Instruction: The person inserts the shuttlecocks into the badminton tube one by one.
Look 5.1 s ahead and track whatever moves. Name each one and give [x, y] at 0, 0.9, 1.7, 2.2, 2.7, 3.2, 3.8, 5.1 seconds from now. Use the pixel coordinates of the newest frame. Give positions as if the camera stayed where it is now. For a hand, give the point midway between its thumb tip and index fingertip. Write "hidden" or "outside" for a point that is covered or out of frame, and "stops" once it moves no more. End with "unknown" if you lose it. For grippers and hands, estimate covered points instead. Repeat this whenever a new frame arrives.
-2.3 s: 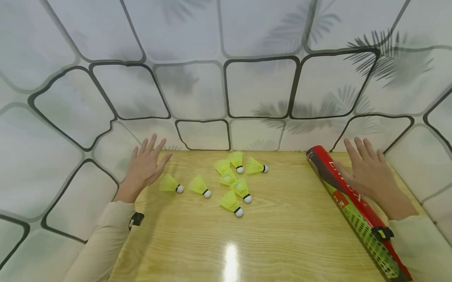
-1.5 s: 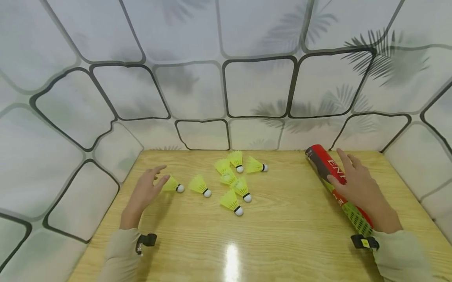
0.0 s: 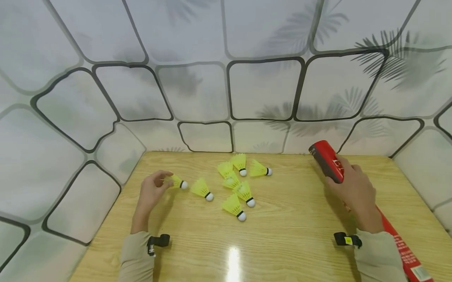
red shuttlecock tube: [360, 205] [370, 192] [350, 184] [348, 184] [348, 184] [346, 185] [345, 184] [345, 179]
yellow shuttlecock: [178, 183] [178, 177] [181, 167] [192, 163] [210, 147] [229, 130] [259, 124] [292, 127]
left hand: [173, 178] [172, 173] [174, 165] [184, 162] [200, 147] [218, 129] [248, 122] [287, 137]
right hand: [332, 165] [340, 150] [323, 155] [322, 158] [321, 160] [320, 160] stops

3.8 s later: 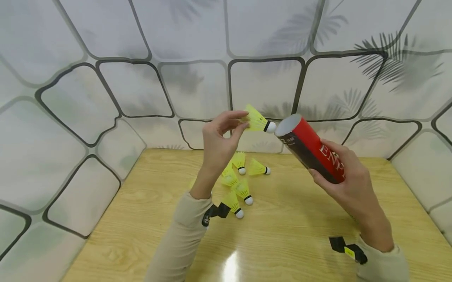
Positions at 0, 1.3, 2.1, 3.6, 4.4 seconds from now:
yellow shuttlecock: [258, 121] [290, 125] [289, 127] hidden hidden
left hand: [247, 119] [285, 135] [284, 139] [204, 163] [201, 177]

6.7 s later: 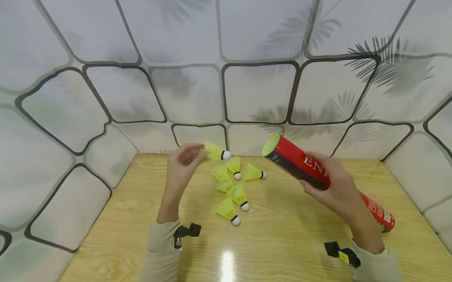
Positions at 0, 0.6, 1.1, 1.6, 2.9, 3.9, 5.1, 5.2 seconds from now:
red shuttlecock tube: [331, 186] [329, 187] [325, 187] [322, 185] [318, 188] [324, 187] [328, 187] [328, 187]
yellow shuttlecock: [216, 153] [226, 150] [228, 150] [244, 156] [251, 158] hidden hidden hidden
left hand: [205, 151] [214, 149] [219, 150] [234, 156] [250, 165] [232, 160] [218, 173] [217, 173]
right hand: [303, 168] [298, 171] [294, 173] [290, 174] [283, 178] [289, 175] [295, 173] [295, 173]

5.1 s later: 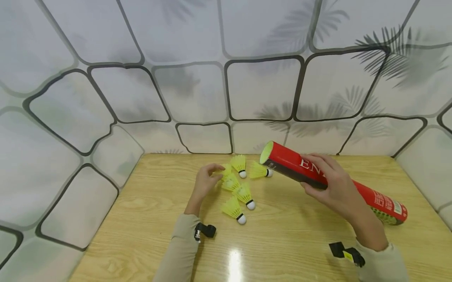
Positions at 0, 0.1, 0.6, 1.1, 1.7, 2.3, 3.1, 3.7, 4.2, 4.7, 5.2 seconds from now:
red shuttlecock tube: [336, 185] [336, 185] [336, 185] [335, 185] [336, 186] [335, 186] [333, 187] [330, 188] stops
yellow shuttlecock: [226, 171] [225, 171] [218, 172] [215, 166] [215, 159] [225, 158] [235, 154] [242, 156] [247, 158] [252, 158] [253, 158]
left hand: [223, 172] [222, 172] [212, 168] [208, 163] [207, 157] [215, 155] [226, 153] [232, 155] [239, 158] [246, 161] [250, 164]
right hand: [301, 171] [301, 171] [300, 171] [300, 171] [299, 171] [298, 172] [295, 173] [293, 175] [291, 176] stops

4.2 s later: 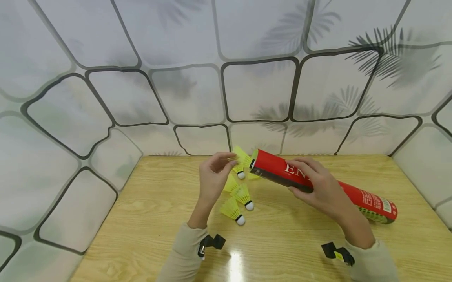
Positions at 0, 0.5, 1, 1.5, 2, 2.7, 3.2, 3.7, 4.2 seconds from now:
yellow shuttlecock: [244, 159] [249, 159] [250, 159] [252, 158] [254, 157] [255, 157] hidden hidden hidden
left hand: [237, 158] [243, 162] [247, 164] [250, 166] [253, 166] [251, 165] [237, 164] [230, 171] [230, 180]

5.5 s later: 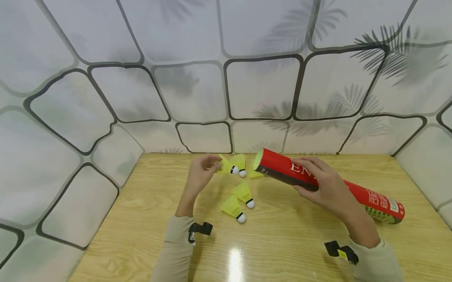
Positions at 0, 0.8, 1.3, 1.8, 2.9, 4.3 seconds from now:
yellow shuttlecock: [228, 166] [232, 161] [237, 159] [242, 160] [251, 161] [254, 159]
left hand: [221, 162] [223, 158] [229, 158] [233, 159] [248, 164] [254, 166]

